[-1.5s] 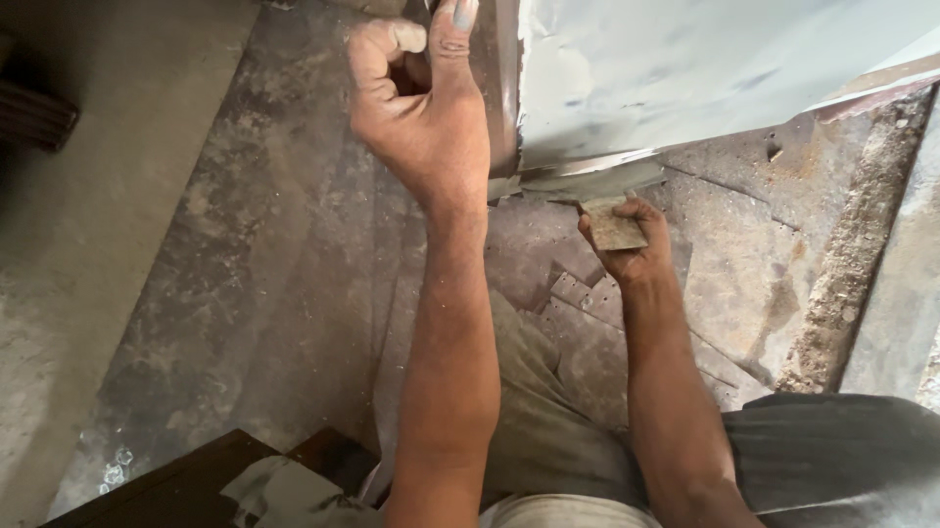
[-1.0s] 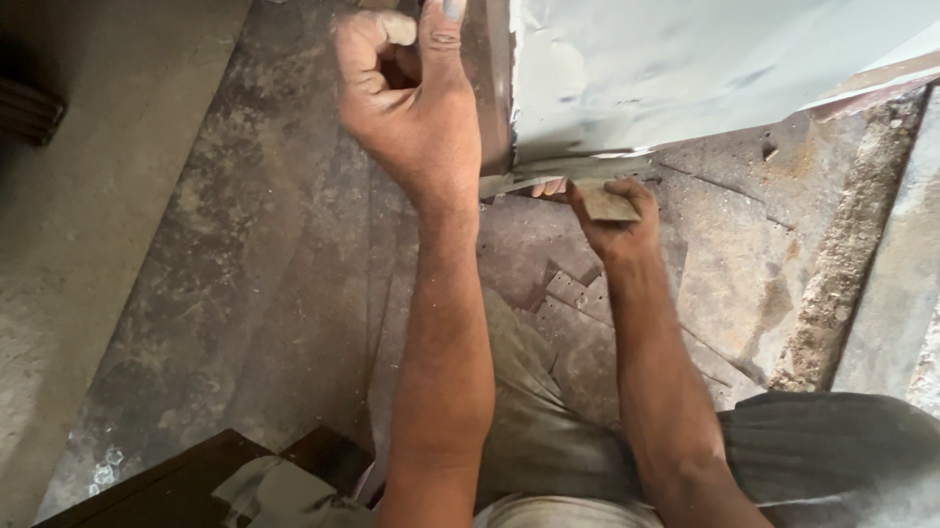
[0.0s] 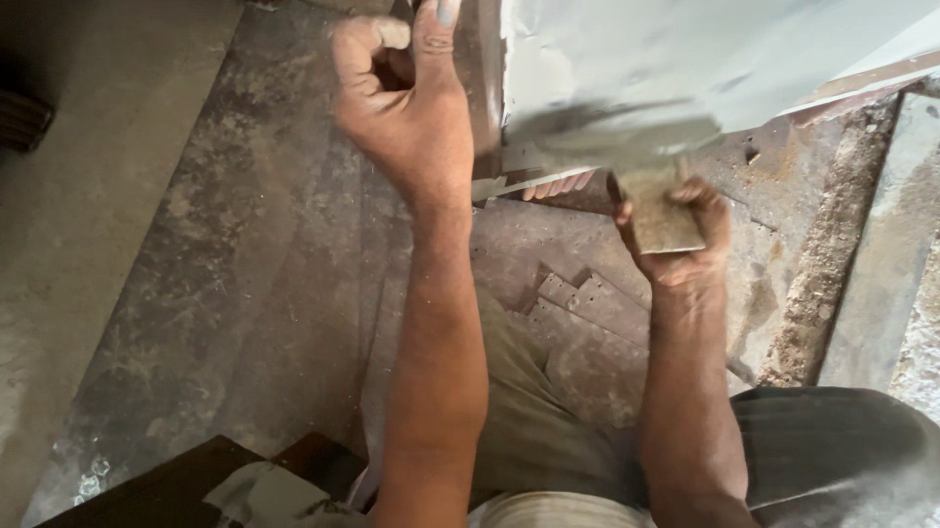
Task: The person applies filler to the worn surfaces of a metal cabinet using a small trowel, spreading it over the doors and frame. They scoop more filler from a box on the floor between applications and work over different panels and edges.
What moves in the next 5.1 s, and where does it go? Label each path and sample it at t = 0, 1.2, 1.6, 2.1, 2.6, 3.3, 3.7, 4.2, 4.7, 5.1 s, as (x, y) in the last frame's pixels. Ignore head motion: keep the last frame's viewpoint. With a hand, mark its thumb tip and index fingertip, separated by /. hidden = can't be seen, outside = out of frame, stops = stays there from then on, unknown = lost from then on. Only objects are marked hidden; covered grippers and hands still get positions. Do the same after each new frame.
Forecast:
wide putty knife with wooden handle: (646, 176) (586, 190) (595, 174) (689, 141) (791, 229) (865, 100) hidden hidden hidden hidden
left hand: (435, 6)/(420, 63) (438, 6)/(427, 59) (438, 2)/(419, 45) (424, 10)/(410, 58) (827, 413)/(817, 406) outside unknown
right hand: (661, 185)/(646, 158) (599, 195)/(593, 179) (604, 181)/(599, 146) (717, 171)/(717, 145) (789, 226)/(783, 208) (865, 93)/(854, 62) unknown

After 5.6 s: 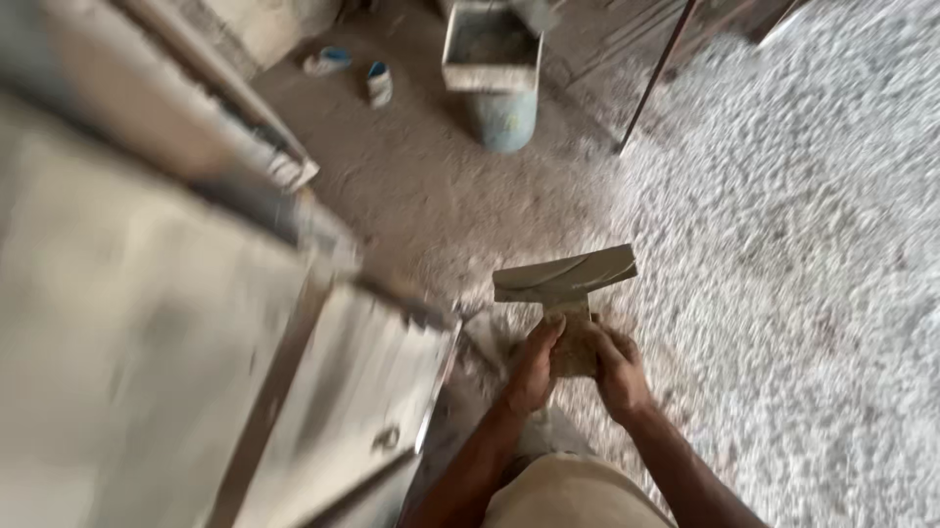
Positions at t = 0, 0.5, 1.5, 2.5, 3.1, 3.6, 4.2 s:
wide putty knife with wooden handle: (567, 293) (506, 121) (473, 67) (491, 63) (492, 71) (483, 64) (511, 66)
flat square metal scraper: (540, 15) (540, 15) (534, 6) (499, 23) (510, 31) (527, 46) (553, 9)
left hand: (557, 319)/(585, 317) (518, 143)/(530, 147) (472, 74)/(476, 84) (494, 70)/(495, 77) (492, 80)/(492, 81) (482, 67)/(483, 74) (495, 80)/(489, 65)
right hand: (595, 331)/(575, 325) (657, 229)/(659, 226) (541, 36)/(562, 16) (511, 45)/(501, 41) (515, 52)/(519, 54) (534, 53)/(557, 63) (564, 31)/(566, 34)

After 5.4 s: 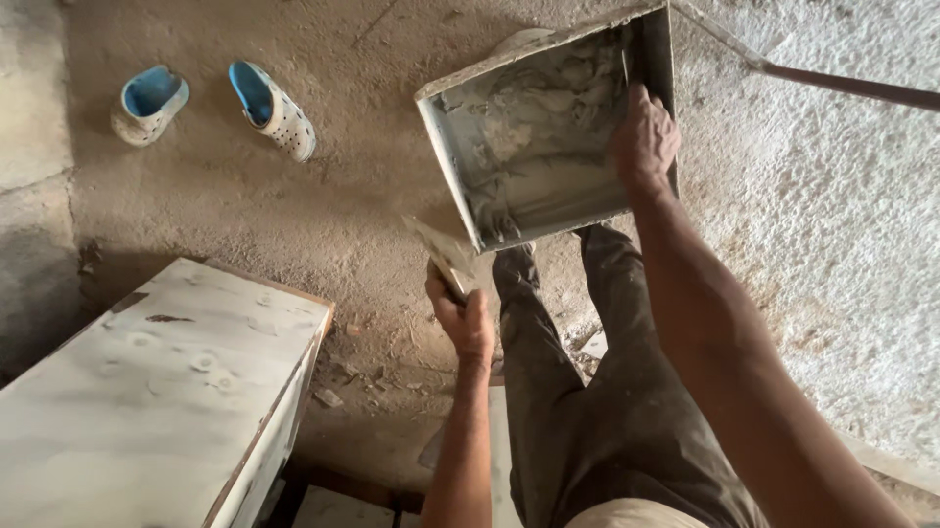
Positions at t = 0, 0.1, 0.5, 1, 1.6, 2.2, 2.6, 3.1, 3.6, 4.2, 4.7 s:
wide putty knife with wooden handle: (445, 261) (449, 260) (450, 265) (443, 285) (452, 284) (456, 302) (483, 272) (447, 259) (450, 250) stops
flat square metal scraper: (627, 66) (618, 77) (524, 151) (557, 76) (542, 175) (560, 70) (547, 147) (485, 110) (518, 191) (653, 75) (577, 149)
square metal filler box: (549, 129) (549, 129) (549, 129) (549, 129) (549, 129) (549, 129) (549, 129) (568, 127) (573, 127) (568, 130) (565, 129)
left hand: (481, 293)/(443, 257) (482, 295)/(444, 258) (488, 299)/(451, 260) (488, 311)/(451, 282) (496, 315)/(463, 283) (496, 331)/(468, 300) (512, 292)/(498, 271) (496, 277)/(473, 250) (500, 266)/(474, 236) stops
right hand: (627, 97)/(628, 78) (620, 87)/(619, 88) (563, 164)/(534, 136) (571, 96)/(551, 52) (575, 187)/(537, 161) (562, 99)/(552, 45) (566, 145)/(544, 126) (490, 116)/(479, 101) (545, 191)/(525, 177) (645, 114)/(649, 89) (594, 157)/(577, 143)

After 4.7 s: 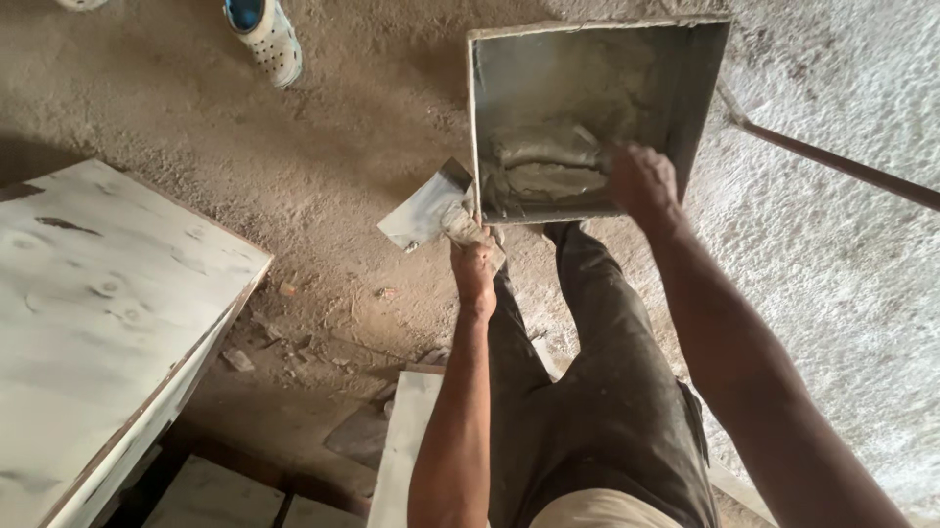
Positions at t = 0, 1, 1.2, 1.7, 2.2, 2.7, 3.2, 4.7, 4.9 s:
flat square metal scraper: (595, 144) (609, 132) (573, 148) (562, 198) (566, 161) (561, 167) (551, 193) (595, 184) (609, 179)
left hand: (487, 238)/(471, 204) (488, 240)/(481, 217) (487, 241)/(475, 206) (490, 243)/(487, 231) (491, 243)/(485, 223) (495, 241)/(491, 230) (495, 239)/(488, 225) (498, 240)/(492, 233) (496, 241)/(482, 227)
right hand: (611, 155)/(596, 139) (610, 162)/(603, 132) (597, 168)/(577, 154) (593, 196)/(574, 190) (597, 171)/(585, 162) (601, 177)/(582, 171) (584, 201)/(553, 187) (613, 181)/(604, 173) (609, 177)/(599, 169)

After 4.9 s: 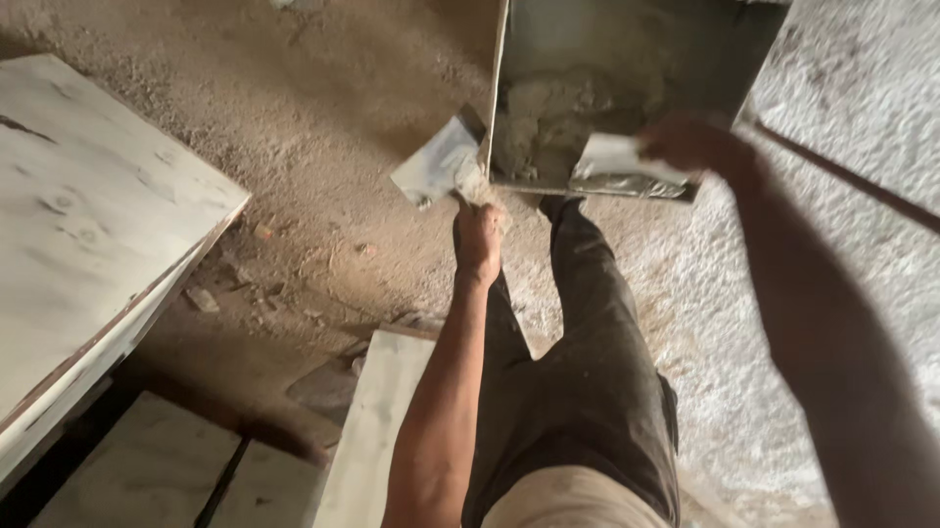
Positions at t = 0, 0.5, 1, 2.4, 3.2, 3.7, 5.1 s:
wide putty knife with wooden handle: (444, 164) (477, 222) (447, 241) (585, 179) (613, 197) (609, 232) (575, 163)
flat square metal scraper: (624, 158) (550, 141) (529, 159) (665, 201) (689, 218) (736, 49) (700, 58)
left hand: (497, 208)/(484, 191) (511, 277)/(512, 246) (487, 295)/(482, 257) (596, 227)/(590, 211) (589, 256)/(575, 200) (577, 281)/(565, 230) (470, 187)/(499, 180)
right hand: (625, 156)/(614, 146) (585, 164)/(556, 142) (528, 147)/(524, 147) (693, 216)/(675, 199) (686, 218)/(659, 205) (729, 71)/(721, 76) (588, 177)/(569, 130)

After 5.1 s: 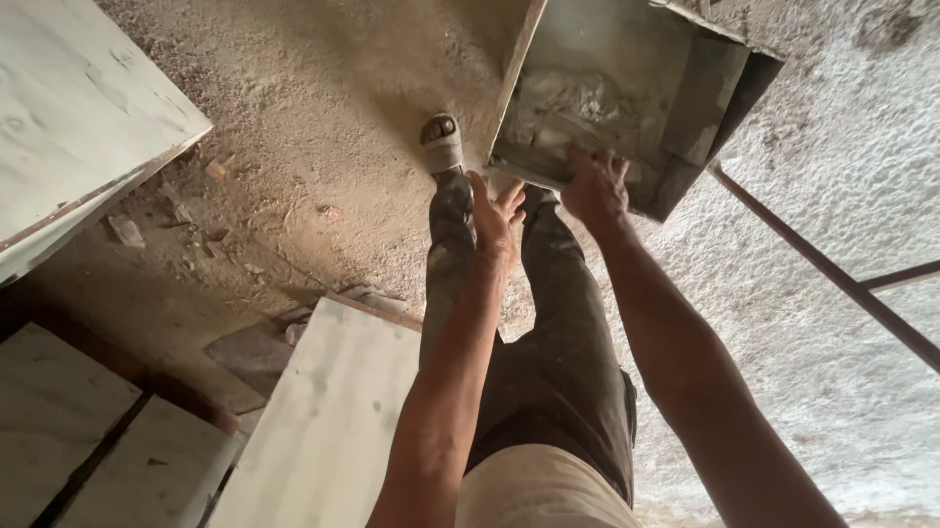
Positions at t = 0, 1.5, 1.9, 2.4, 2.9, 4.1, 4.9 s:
wide putty knife with wooden handle: (566, 164) (589, 173) (589, 172) (628, 190) (542, 393) outside outside
left hand: (465, 164)/(488, 166) (475, 174)/(514, 165) (474, 179)/(512, 160) (470, 244)/(485, 220) (528, 415)/(528, 404) outside outside
right hand: (575, 180)/(566, 133) (575, 186)/(569, 168) (569, 182)/(567, 182) (624, 184)/(597, 176) (586, 395)/(554, 387) outside outside

